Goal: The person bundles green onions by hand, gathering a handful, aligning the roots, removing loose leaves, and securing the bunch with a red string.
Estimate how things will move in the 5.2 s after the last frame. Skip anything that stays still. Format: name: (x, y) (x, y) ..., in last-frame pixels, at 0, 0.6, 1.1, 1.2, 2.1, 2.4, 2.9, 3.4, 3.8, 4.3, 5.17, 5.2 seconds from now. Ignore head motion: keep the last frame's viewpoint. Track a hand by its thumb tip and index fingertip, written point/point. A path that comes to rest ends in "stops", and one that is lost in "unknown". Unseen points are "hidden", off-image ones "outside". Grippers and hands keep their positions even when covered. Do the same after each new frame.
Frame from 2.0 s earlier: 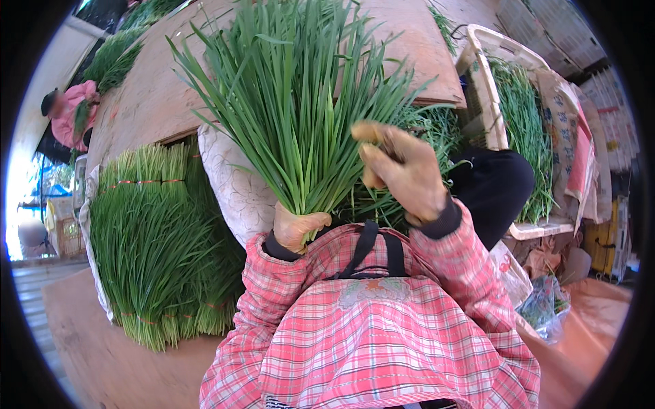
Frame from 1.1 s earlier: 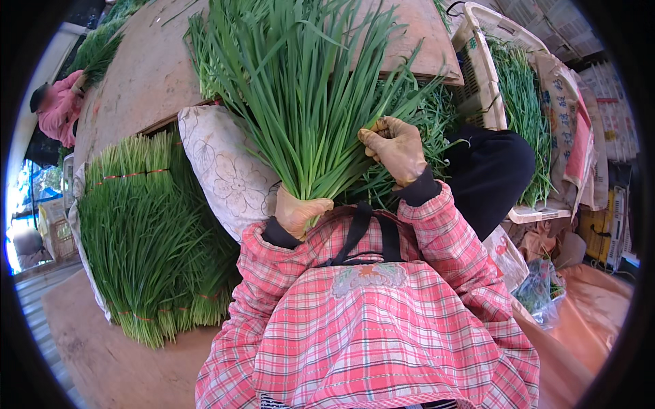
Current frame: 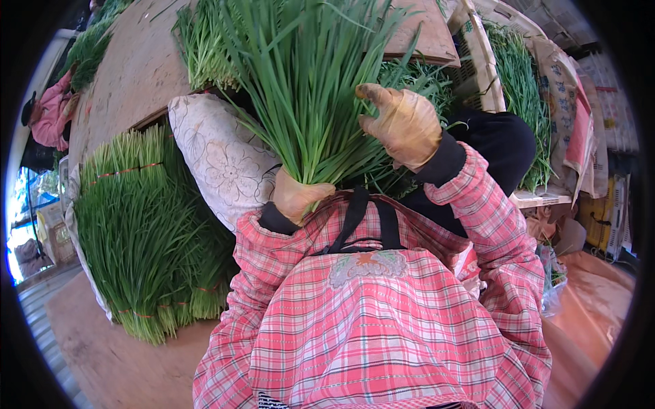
bunch of green onions: (309, 92) (333, 86) (331, 82) (331, 84) (328, 86) (317, 87) (334, 76) (307, 81) (290, 118) (285, 118) (307, 127) (310, 129)
left hand: (334, 189)/(331, 162) (348, 175)/(346, 147) (345, 168)/(346, 152) (342, 167)/(345, 153) (340, 176)/(342, 155) (338, 171)/(342, 151) (344, 190)/(344, 150) (318, 189)/(308, 148) (215, 186)/(215, 153) (211, 198)/(232, 167) (283, 240)/(291, 205) (284, 239)/(293, 206)
right hand: (364, 121)/(362, 91) (414, 85)/(396, 68) (459, 108)/(455, 105) (435, 167)/(434, 161) (395, 64)/(386, 61) (395, 112)/(380, 96) (355, 138)/(328, 112) (377, 127)/(354, 93) (458, 129)/(457, 113) (275, 189)/(250, 179) (339, 225)/(314, 209) (333, 227)/(310, 210)

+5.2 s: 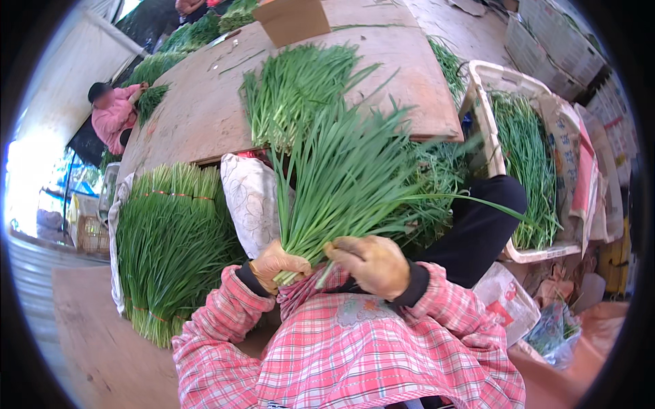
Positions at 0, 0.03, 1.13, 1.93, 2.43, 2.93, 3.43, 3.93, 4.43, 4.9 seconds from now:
bunch of green onions: (336, 189) (338, 191) (384, 105) (288, 92) (293, 93) (289, 90) (296, 99) (297, 100) (303, 97) (296, 88)
left hand: (307, 267)/(317, 246) (308, 267)/(318, 247) (348, 202)/(358, 165) (272, 124)/(268, 118) (268, 109)/(253, 109) (264, 106)/(256, 109) (252, 103)/(263, 112) (289, 113)/(265, 107) stops
right hand: (350, 261)/(333, 246) (346, 263)/(330, 247) (380, 183)/(379, 164) (293, 85)/(306, 94) (333, 106)/(335, 111) (303, 132)/(299, 118) (328, 131)/(333, 128) (313, 141)/(306, 134) (310, 182)/(307, 176) (311, 132)/(313, 130)

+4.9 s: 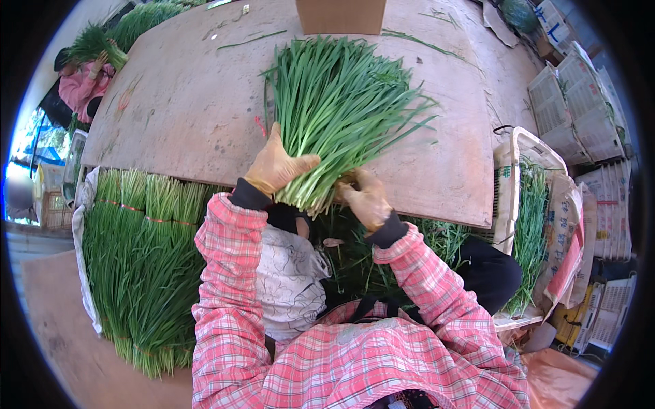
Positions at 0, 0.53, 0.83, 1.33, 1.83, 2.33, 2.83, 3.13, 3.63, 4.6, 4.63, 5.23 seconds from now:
bunch of green onions: (333, 118) (332, 123) (331, 119) (330, 124) (329, 118) (320, 115) (311, 114) (320, 115) (318, 120) (305, 116) stops
red string: (261, 126) (261, 126) (362, 175) (363, 175) (363, 175) (340, 161) (350, 149) (354, 176) (360, 163) (326, 140) (326, 140) (332, 143)
left hand: (317, 163)/(283, 122) (326, 177)/(279, 125) (327, 178)/(280, 126) (328, 177)/(280, 126) (326, 178)/(278, 127) (323, 174)/(276, 126) (318, 170)/(275, 126) (320, 170)/(275, 125) (318, 171)/(273, 127) (281, 134)/(286, 128) (279, 135)/(284, 129) (267, 169)/(253, 157)
right hand: (340, 184)/(340, 177) (384, 173)/(387, 164) (376, 175)/(378, 172) (369, 210)/(366, 202) (380, 182)/(384, 173) (350, 155)/(346, 157) (351, 154)/(350, 152) (360, 170)/(356, 169) (365, 158)/(364, 146) (328, 149)/(317, 130) (328, 149)/(317, 129) (332, 148)/(322, 128)

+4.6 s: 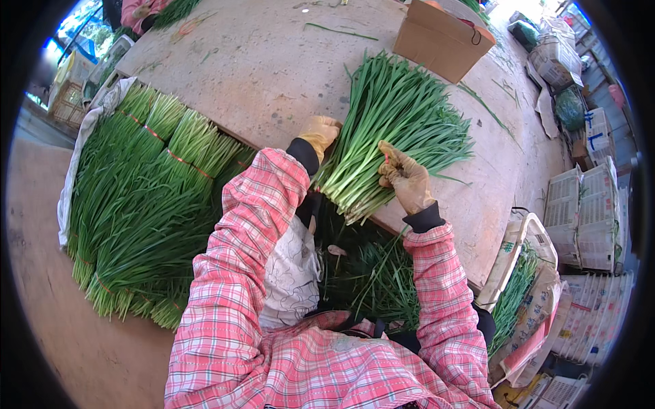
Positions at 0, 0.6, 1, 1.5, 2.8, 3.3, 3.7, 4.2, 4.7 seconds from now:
bunch of green onions: (391, 131) (391, 131) (391, 131) (391, 131) (391, 131) (391, 131) (405, 134) (437, 149) (422, 149)
red string: (385, 157) (388, 162) (387, 161) (381, 163) (383, 161) (382, 162) (378, 162) (408, 171) (374, 137)
left hand: (336, 131)/(343, 128) (314, 157)/(305, 140) (308, 134)/(310, 119) (351, 154)/(361, 137) (348, 127)/(337, 126) (341, 123)/(339, 124) (346, 143)/(353, 135) (388, 180)/(371, 152) (378, 182)/(359, 147)
right hand: (386, 166)/(384, 145) (388, 167)/(387, 145) (386, 164)/(384, 144) (390, 170)/(381, 131) (390, 170)/(370, 141) (391, 168)/(368, 139) (383, 173)/(367, 141) (406, 168)/(408, 147) (381, 141)/(381, 124)

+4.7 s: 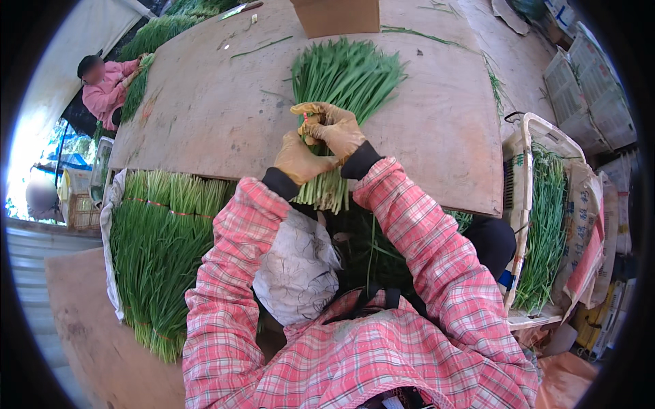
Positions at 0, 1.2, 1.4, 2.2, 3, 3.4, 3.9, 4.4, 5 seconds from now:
bunch of green onions: (336, 112) (366, 106) (373, 106) (368, 111) (369, 107) (363, 104) (353, 113) stops
red string: (306, 125) (366, 174) (353, 169) hidden (340, 156) (320, 120) (324, 123) stops
left hand: (334, 160)/(307, 138) (355, 167)/(323, 138) (347, 169)/(323, 138) (362, 160)/(331, 135) (352, 157)/(320, 135) (356, 151)/(345, 145) (314, 135)/(321, 131) (325, 132)/(320, 117) (329, 130)/(326, 124)
right hand: (306, 126)/(300, 111) (375, 180)/(371, 173) (357, 180)/(349, 172) (391, 183)/(391, 179) (344, 166)/(340, 164) (321, 128)/(322, 131) (327, 131)/(326, 133) (329, 129)/(329, 128) (323, 131)/(326, 133)

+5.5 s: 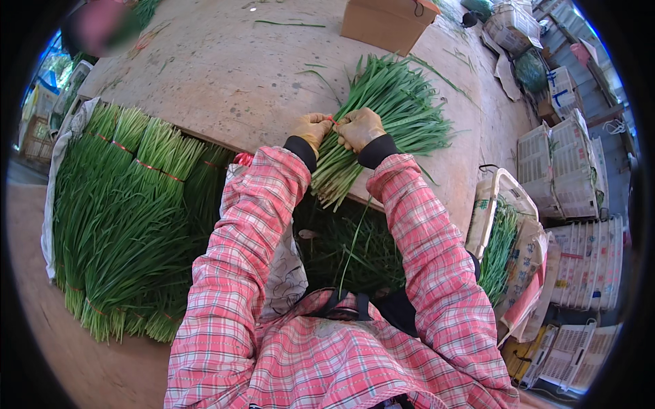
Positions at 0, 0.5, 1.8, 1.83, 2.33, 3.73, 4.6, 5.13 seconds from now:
bunch of green onions: (370, 121) (370, 121) (378, 118) (383, 117) (400, 119) (411, 150) (412, 155) (419, 78)
red string: (331, 121) (330, 119) (331, 123) (334, 122) hidden (379, 174) (394, 188) hidden
left hand: (330, 121)/(330, 119) (326, 118)/(329, 118) (330, 122)/(327, 127) (332, 122)/(330, 127) (343, 129)/(344, 128) (375, 196)/(353, 131) (386, 183)/(380, 171) (394, 176)/(400, 145)
right hand: (337, 126)/(338, 133) (336, 126)/(339, 133) (337, 138)/(340, 136) (338, 138)/(340, 135) (344, 133)/(338, 119) (392, 167)/(381, 173) (403, 181)/(396, 179) (408, 167)/(408, 157)

